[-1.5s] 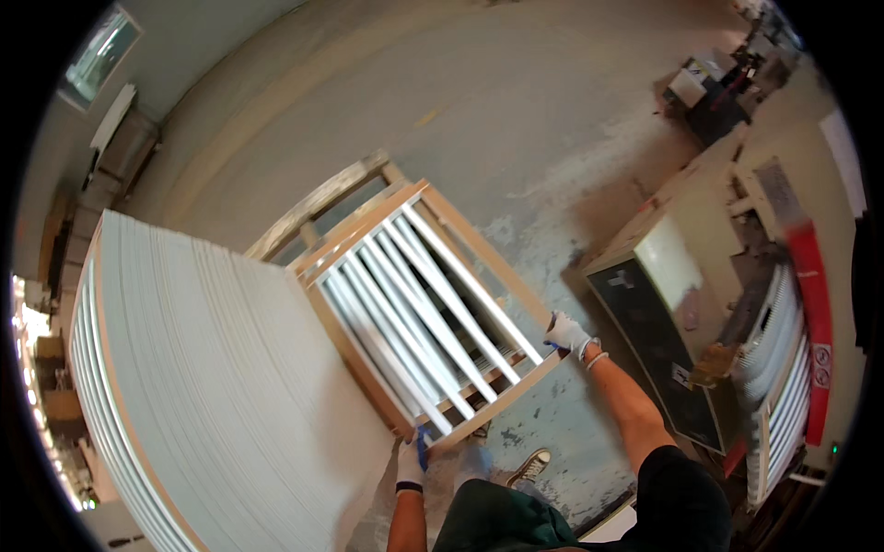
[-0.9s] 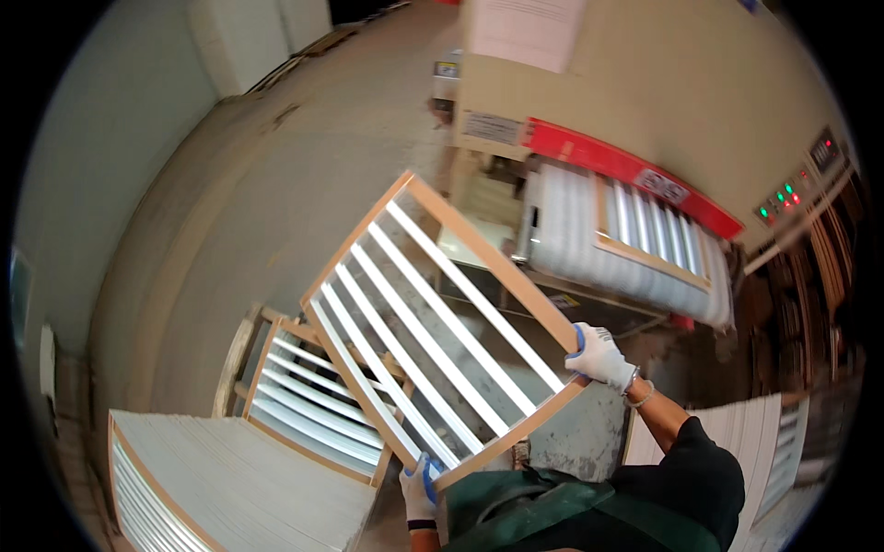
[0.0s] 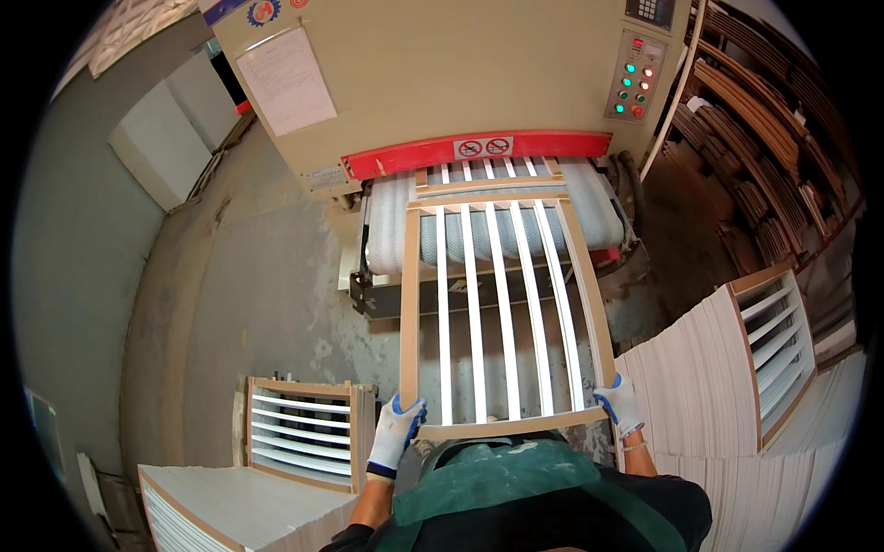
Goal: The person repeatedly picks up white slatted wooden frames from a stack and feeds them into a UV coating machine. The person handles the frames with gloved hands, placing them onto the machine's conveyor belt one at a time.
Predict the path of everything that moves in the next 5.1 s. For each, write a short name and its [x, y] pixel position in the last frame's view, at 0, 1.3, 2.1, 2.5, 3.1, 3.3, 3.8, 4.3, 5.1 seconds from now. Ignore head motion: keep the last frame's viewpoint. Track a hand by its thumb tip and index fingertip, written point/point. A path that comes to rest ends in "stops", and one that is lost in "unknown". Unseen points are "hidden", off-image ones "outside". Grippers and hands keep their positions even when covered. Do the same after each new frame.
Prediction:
white slatted wooden frame: [503, 309] [550, 243] [577, 293] [574, 295] [574, 300] [574, 299] [569, 297] [568, 288] [554, 260]
white slatted wooden frame: [501, 312] [618, 232] [631, 206] [631, 206] [631, 206] [631, 206] [631, 206] [631, 206] hidden
left hand: [423, 402]/[422, 403] [496, 334]/[493, 331] [516, 400]/[510, 402] [515, 404]/[504, 408] [515, 411]/[497, 411] [515, 411]/[498, 411] [511, 409]/[497, 413] [508, 393]/[502, 402] [510, 348]/[508, 354]
right hand: [598, 390]/[602, 390] [642, 300]/[641, 303] [661, 357]/[659, 360] [661, 360]/[660, 364] [658, 370]/[658, 373] [656, 370]/[657, 374] [653, 368]/[654, 371] [648, 354]/[649, 358] [642, 316]/[644, 321]

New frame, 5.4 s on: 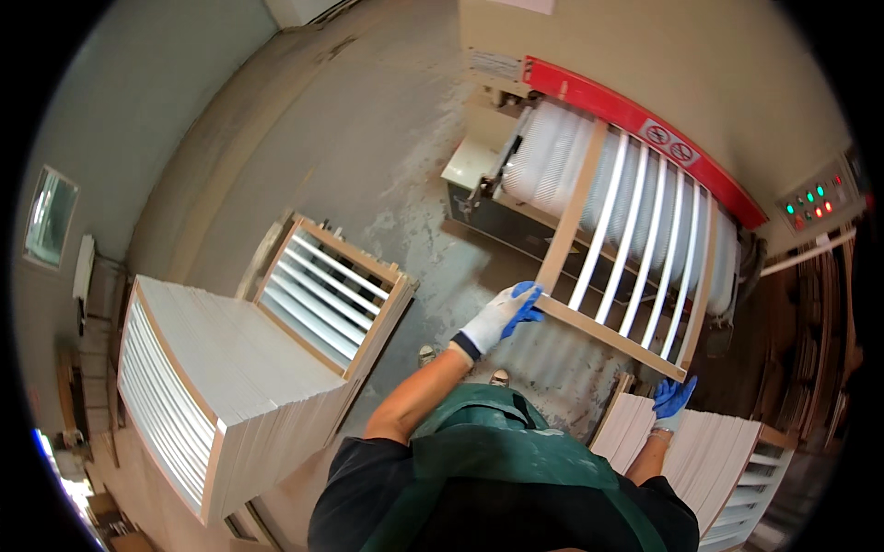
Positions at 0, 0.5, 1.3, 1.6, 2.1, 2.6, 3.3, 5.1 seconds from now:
white slatted wooden frame: [635, 246] [656, 208] [656, 208] [656, 208] [656, 208] [656, 208] [656, 208] hidden
white slatted wooden frame: [326, 295] [326, 295] [327, 288] [330, 277] [456, 241] [611, 305] [632, 290] [624, 297]
white slatted wooden frame: hidden hidden [321, 286] [319, 272] [451, 240] [632, 310] [647, 296] [675, 217]
left hand: [537, 289]/[545, 291] [407, 344]/[408, 339] [362, 376]/[363, 380] [355, 374]/[364, 377] [383, 357]/[391, 363] [473, 351]/[466, 359] [512, 327]/[497, 331] [513, 326]/[504, 335]
right hand: [694, 380]/[678, 371] [451, 317]/[459, 312] [398, 272]/[406, 263] [396, 263]/[404, 250] [563, 334]/[577, 315] [622, 425]/[627, 419] [644, 391]/[642, 391] [636, 398]/[634, 398]

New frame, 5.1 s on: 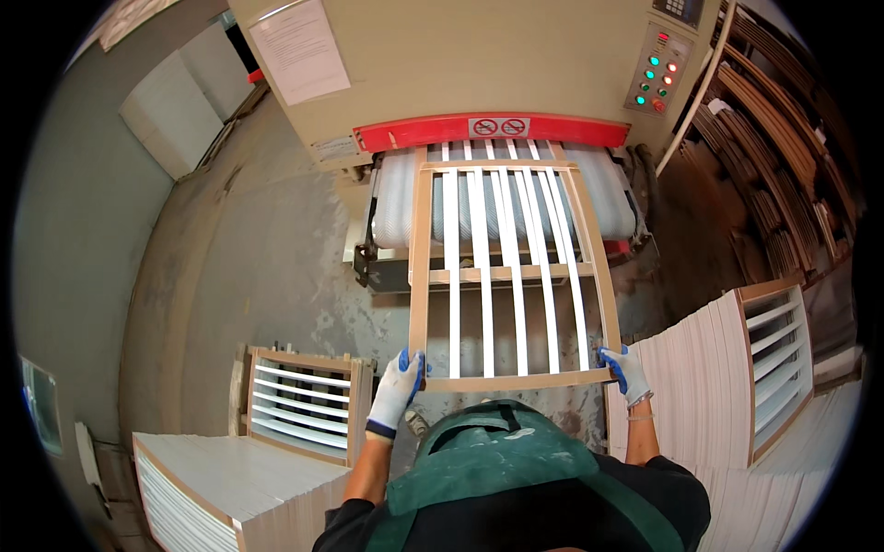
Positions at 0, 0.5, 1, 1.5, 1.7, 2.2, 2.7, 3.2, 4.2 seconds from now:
white slatted wooden frame: [508, 270] [511, 297] [514, 299] [506, 297] [506, 296] [509, 292] [509, 265] [506, 245] [539, 199]
left hand: [420, 357]/[421, 368] [431, 389]/[422, 388] [434, 393]/[422, 392] [433, 395]/[423, 394] [433, 394]/[422, 395] [432, 377]/[425, 378] [434, 356]/[427, 349] [419, 358]/[427, 360] [384, 438]/[381, 429]
right hand: [604, 351]/[603, 351] [606, 383]/[608, 382] [603, 391]/[605, 392] [599, 389]/[603, 388] [599, 389]/[602, 388] [601, 373]/[619, 357] [602, 343]/[613, 321] [596, 313]/[606, 288] [504, 372]/[510, 375]

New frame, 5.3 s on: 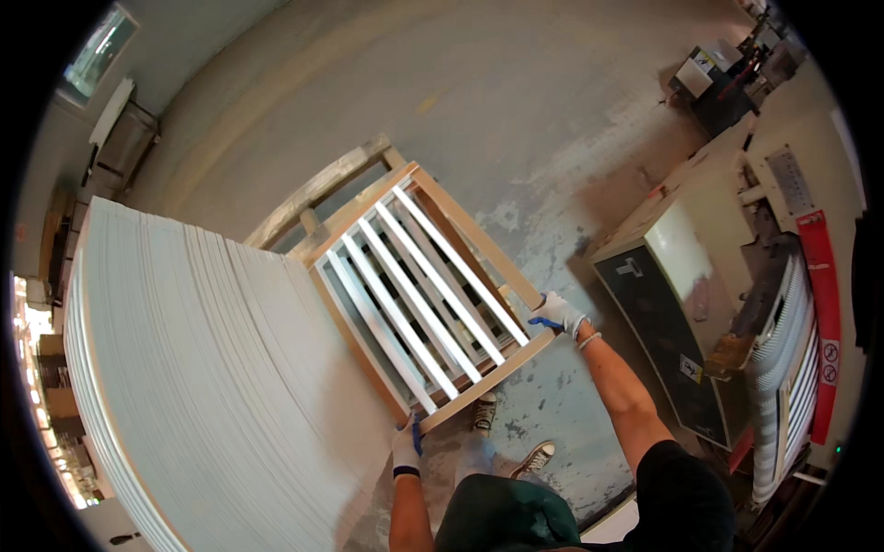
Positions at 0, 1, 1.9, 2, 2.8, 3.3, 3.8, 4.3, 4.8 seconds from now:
white slatted wooden frame: [425, 299] [753, 487] [758, 482] [759, 480] [760, 473] [741, 491] [726, 500] [716, 504] [714, 498]
left hand: [424, 418]/[414, 414] [618, 531]/[605, 524] [662, 493]/[670, 477] [659, 488]/[674, 474] [695, 468]/[697, 453] [682, 495]/[664, 496] [651, 517]/[636, 505] [637, 523]/[622, 510] [630, 521]/[616, 507]
right hand: [527, 320]/[539, 306] outside/[686, 551] [694, 535]/[694, 535] [696, 532]/[696, 533] [704, 527]/[704, 521] [682, 545]/[681, 540] outside outside outside

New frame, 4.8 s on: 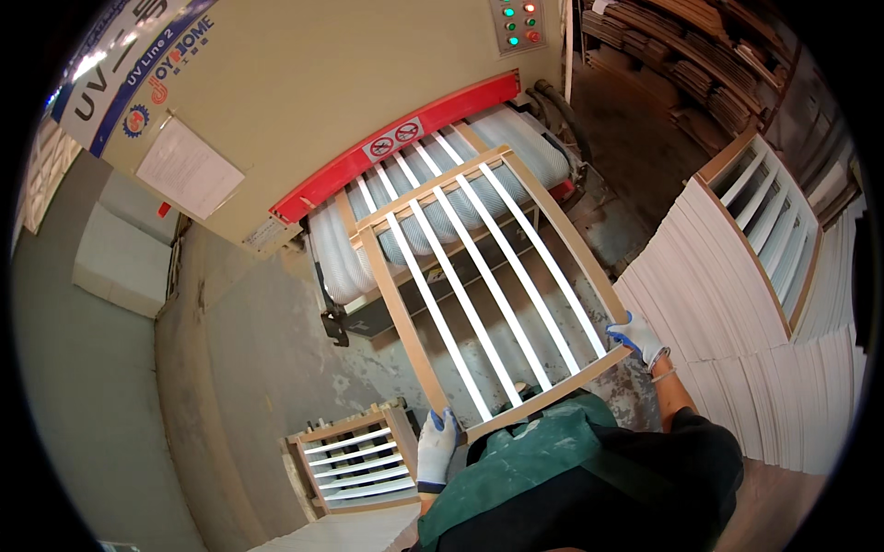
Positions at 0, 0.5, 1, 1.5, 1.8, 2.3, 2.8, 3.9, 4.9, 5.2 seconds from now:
white slatted wooden frame: [483, 287] [485, 289] [474, 264] [459, 248] [452, 238] [412, 231] stops
white slatted wooden frame: [354, 464] [354, 464] [354, 464] [354, 464] [354, 464] [354, 464] [354, 464] [339, 451] outside outside
left hand: [448, 411]/[444, 414] [446, 407]/[441, 411] [426, 377]/[430, 388] [425, 377]/[437, 379] [428, 390]/[437, 388] [421, 437]/[430, 432] [450, 478]/[453, 475] [434, 497]/[429, 494] outside outside
right hand: [611, 327]/[615, 323] [607, 322]/[609, 320] [596, 273]/[599, 288] [578, 245]/[585, 259] [574, 233]/[570, 236] [582, 241]/[568, 251] [411, 407]/[406, 386] [372, 402]/[368, 388] outside outside

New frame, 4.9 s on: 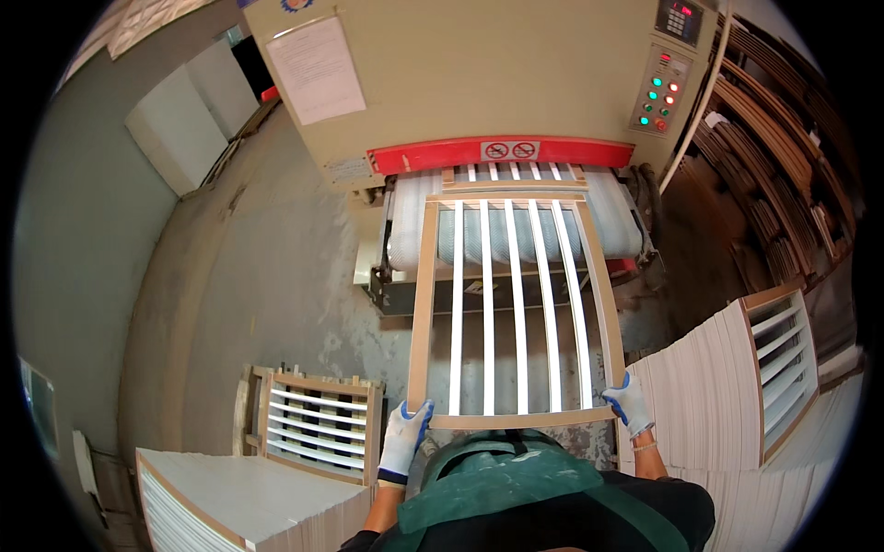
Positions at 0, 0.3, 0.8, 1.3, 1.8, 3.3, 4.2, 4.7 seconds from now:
white slatted wooden frame: [514, 304] [523, 284] [514, 260] [512, 260] [520, 291] [526, 323] [527, 307] [521, 285]
white slatted wooden frame: [512, 306] [547, 280] [515, 260] [511, 249] [533, 223] stops
left hand: [429, 403]/[423, 411] [446, 379]/[437, 390] [427, 339]/[440, 357] [432, 344]/[426, 327] [442, 387]/[442, 379] [447, 415]/[442, 420] [449, 391]/[448, 402] [442, 377]/[447, 366]
right hand: [606, 389]/[612, 379] [607, 359]/[612, 356] [616, 319]/[612, 320] [606, 317]/[605, 316] [611, 354]/[609, 354] [612, 392]/[611, 391] [606, 375]/[626, 349] [602, 348]/[616, 322]

